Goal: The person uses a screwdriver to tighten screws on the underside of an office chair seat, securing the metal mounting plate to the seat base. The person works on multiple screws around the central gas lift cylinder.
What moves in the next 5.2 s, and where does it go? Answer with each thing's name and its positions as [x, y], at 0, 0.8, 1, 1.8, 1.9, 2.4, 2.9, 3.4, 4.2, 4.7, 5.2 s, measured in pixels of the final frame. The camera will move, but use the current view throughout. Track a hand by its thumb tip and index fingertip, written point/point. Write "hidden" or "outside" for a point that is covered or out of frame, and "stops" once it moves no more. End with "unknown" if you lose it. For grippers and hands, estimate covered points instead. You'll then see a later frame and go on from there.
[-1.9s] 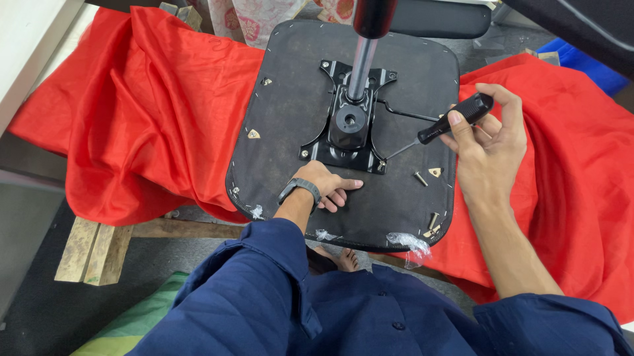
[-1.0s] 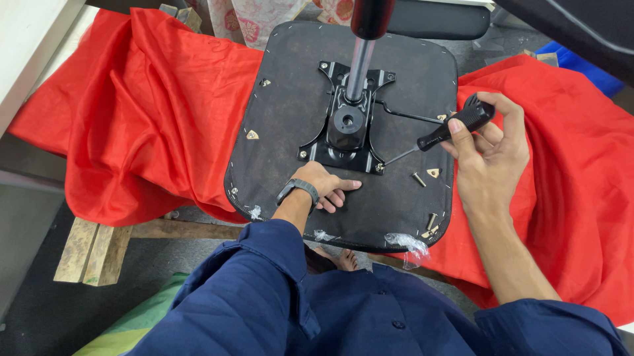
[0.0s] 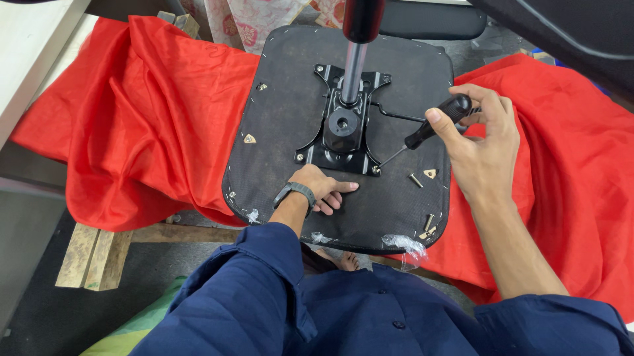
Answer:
black-handled screwdriver: [427, 131] [425, 133] [426, 132] [419, 132] [420, 130] [423, 130] [421, 130] [420, 130] [411, 130] [416, 125] [416, 127]
right hand: [429, 117]/[454, 97] [430, 118]/[453, 99] [441, 122]/[451, 91] [430, 118]/[437, 93] [435, 117]/[438, 88] [438, 120]/[445, 89] [443, 124]/[446, 99] [437, 124]/[441, 88] [416, 122]/[429, 96] [414, 123]/[436, 92] [420, 124]/[433, 93]

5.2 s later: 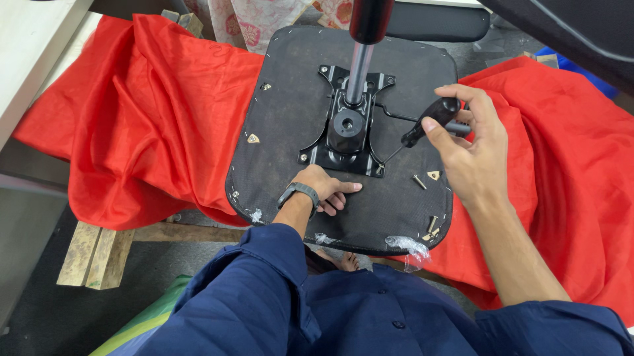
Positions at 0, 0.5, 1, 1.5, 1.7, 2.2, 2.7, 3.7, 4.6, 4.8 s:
black-handled screwdriver: [421, 129] [419, 127] [426, 128] [430, 133] [444, 129] [473, 134] [482, 129] [477, 126] [471, 130] [469, 131]
left hand: [359, 189]/[340, 201] [360, 188]/[339, 200] [359, 189]/[340, 201] [359, 189]/[339, 201] [359, 187]/[341, 203] [386, 168]/[383, 162] [385, 171]/[377, 163] [384, 171]/[389, 167] [383, 175]/[386, 170] [387, 176]/[389, 171]
right hand: [425, 125]/[439, 94] [420, 123]/[437, 90] [439, 119]/[450, 80] [441, 129]/[454, 93] [459, 122]/[477, 91] [492, 126]/[514, 98] [505, 122]/[528, 92] [503, 119]/[524, 91] [499, 123]/[517, 97] [496, 124]/[514, 99]

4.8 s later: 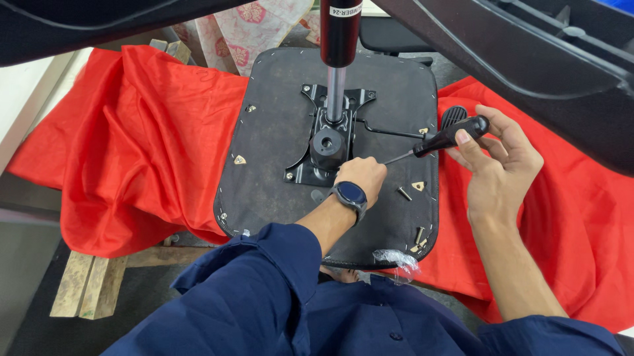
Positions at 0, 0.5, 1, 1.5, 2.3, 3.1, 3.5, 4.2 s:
black-handled screwdriver: [437, 141] [438, 145] [436, 145] [446, 143] [452, 145] [451, 148] [443, 140] [441, 142]
left hand: [370, 187]/[372, 181] [375, 175]/[360, 181] [370, 187]/[368, 184] [377, 183]/[357, 182] [374, 182]/[361, 182] stops
right hand: [461, 134]/[475, 109] [467, 136]/[480, 109] [464, 135]/[479, 110] [476, 133]/[493, 110] [483, 137]/[500, 113] [512, 146]/[506, 140] [511, 141]/[501, 143] [507, 144]/[496, 146]

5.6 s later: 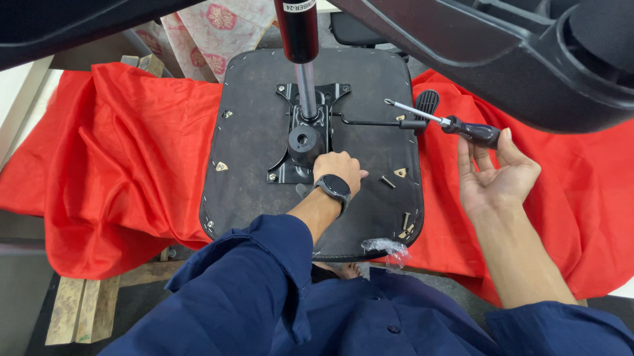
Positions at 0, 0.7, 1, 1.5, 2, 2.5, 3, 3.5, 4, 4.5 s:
black-handled screwdriver: [450, 124] [456, 126] [452, 128] [453, 130] [453, 131] [455, 132] [452, 132] [450, 132] [442, 154] [432, 154]
left hand: [366, 173]/[345, 178] [353, 182]/[355, 175] [356, 176]/[355, 177] [350, 176]/[342, 179] [360, 171]/[361, 172] [353, 174]/[347, 177] [351, 179]/[350, 179] [361, 175]/[347, 175] [348, 182]/[351, 176] [361, 176]/[350, 180]
right hand: [510, 130]/[495, 131] [513, 138]/[500, 134] [509, 138]/[497, 136] [510, 139]/[496, 139] [510, 141]/[498, 142] [514, 143]/[501, 145] [509, 143]/[497, 143] [509, 142]/[495, 143] [475, 146]/[459, 152] [460, 139]/[444, 146]

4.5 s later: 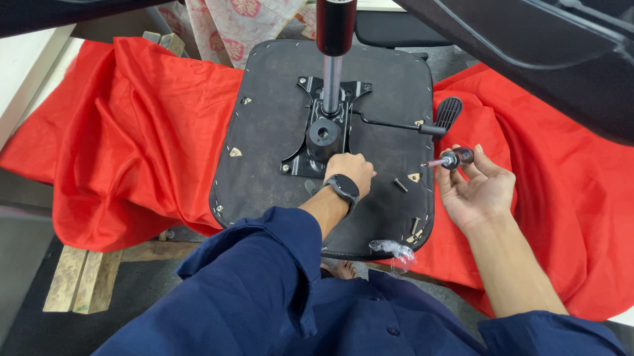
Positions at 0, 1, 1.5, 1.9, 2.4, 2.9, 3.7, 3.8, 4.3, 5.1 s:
black-handled screwdriver: [449, 159] [464, 168] [468, 172] [460, 170] [458, 169] [464, 168] [463, 168] [465, 168] [462, 168] [460, 166]
left hand: [372, 174]/[361, 177] [373, 176]/[346, 181] [353, 178]/[353, 175] [369, 176]/[350, 182] [358, 177]/[362, 168] [363, 176]/[356, 177] [361, 175]/[365, 170] stops
right hand: [479, 146]/[461, 152] [487, 153]/[462, 153] [490, 158]/[467, 157] [484, 156]/[461, 155] [481, 155]/[456, 155] [487, 155]/[464, 156] [489, 160]/[477, 165] [489, 161]/[476, 165] [486, 160]/[470, 162] [481, 154]/[461, 157]

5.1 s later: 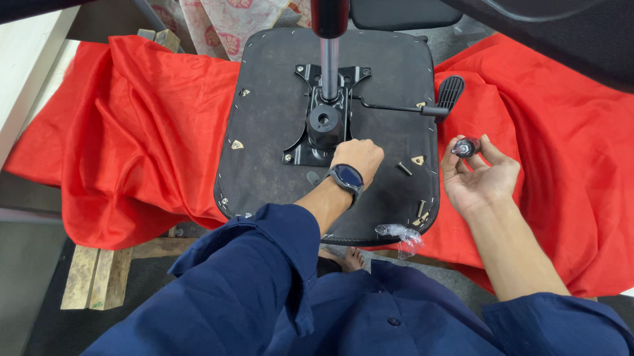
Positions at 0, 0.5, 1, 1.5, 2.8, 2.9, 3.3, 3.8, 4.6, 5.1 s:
black-handled screwdriver: [464, 148] [447, 155] [393, 206] [400, 211] [405, 212] stops
left hand: [364, 165]/[366, 163] [374, 159]/[356, 167] [368, 168]/[366, 154] [372, 158]/[353, 165] [368, 159]/[354, 167] [368, 161]/[350, 172] [361, 166]/[363, 157] [372, 164]/[357, 164] [370, 179]/[364, 162] [375, 165]/[359, 161]
right hand: [485, 136]/[465, 140] [464, 132]/[441, 139] [386, 171]/[374, 179] stops

